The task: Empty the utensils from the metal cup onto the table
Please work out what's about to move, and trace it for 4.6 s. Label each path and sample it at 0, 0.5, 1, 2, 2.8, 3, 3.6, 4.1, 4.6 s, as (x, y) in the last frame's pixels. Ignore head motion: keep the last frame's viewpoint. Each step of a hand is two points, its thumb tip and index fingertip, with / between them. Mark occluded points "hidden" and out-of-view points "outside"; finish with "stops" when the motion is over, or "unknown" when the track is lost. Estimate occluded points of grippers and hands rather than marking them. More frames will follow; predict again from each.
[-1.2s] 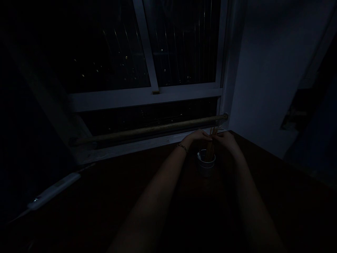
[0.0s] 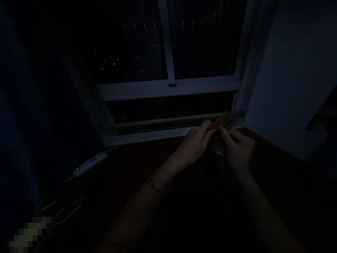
bunch of wooden chopsticks: (221, 124) (146, 168) (114, 188) hidden (112, 183) (114, 180) (114, 185) stops
right hand: (219, 130)/(216, 139) (160, 160)/(160, 164) (160, 183)/(159, 186) (160, 188)/(160, 187) (160, 190)/(160, 187) (159, 188)/(159, 185) (241, 131)/(241, 131) (229, 142)/(232, 144) (237, 146)/(233, 147)

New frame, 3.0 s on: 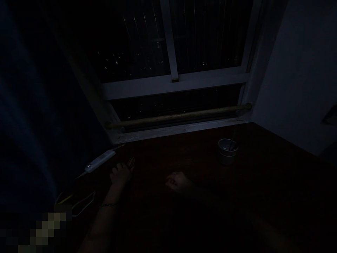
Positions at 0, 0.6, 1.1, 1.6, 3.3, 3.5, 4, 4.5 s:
metal spoon: hidden (234, 139) (234, 139) (234, 139) (231, 142) (231, 142) (233, 135) (214, 146)
left hand: (133, 166)/(124, 166) (162, 158)/(159, 155) (220, 143)/(221, 144) (223, 142)/(225, 141) unknown
right hand: (166, 184)/(166, 181) (250, 126)/(250, 126) (238, 137)/(240, 140) (245, 142)/(241, 143) (231, 134)/(235, 137) (231, 134)/(235, 137) (234, 125)/(235, 127) (228, 119)/(227, 127)

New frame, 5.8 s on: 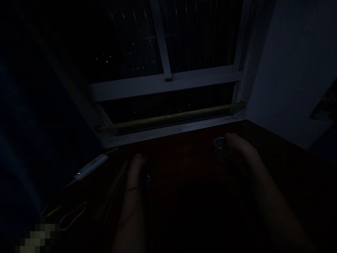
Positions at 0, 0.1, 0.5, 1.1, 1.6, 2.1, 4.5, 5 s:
right hand: (225, 147)/(224, 145) (226, 147)/(225, 145) (226, 146)/(225, 144) (226, 145)/(225, 145) (225, 145)/(224, 144) (226, 139)/(225, 139) (206, 140)/(203, 141) (218, 150)/(222, 132)

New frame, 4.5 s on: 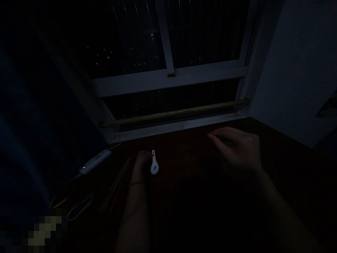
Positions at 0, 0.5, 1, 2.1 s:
metal cup: hidden (225, 147) (222, 145) (106, 164)
left hand: (153, 155)/(152, 158) (155, 155)/(153, 158) (158, 147)/(154, 146) (117, 162)/(95, 165)
right hand: (212, 136)/(208, 137) (221, 146)/(226, 129) (220, 146)/(224, 130) (198, 166)/(196, 134)

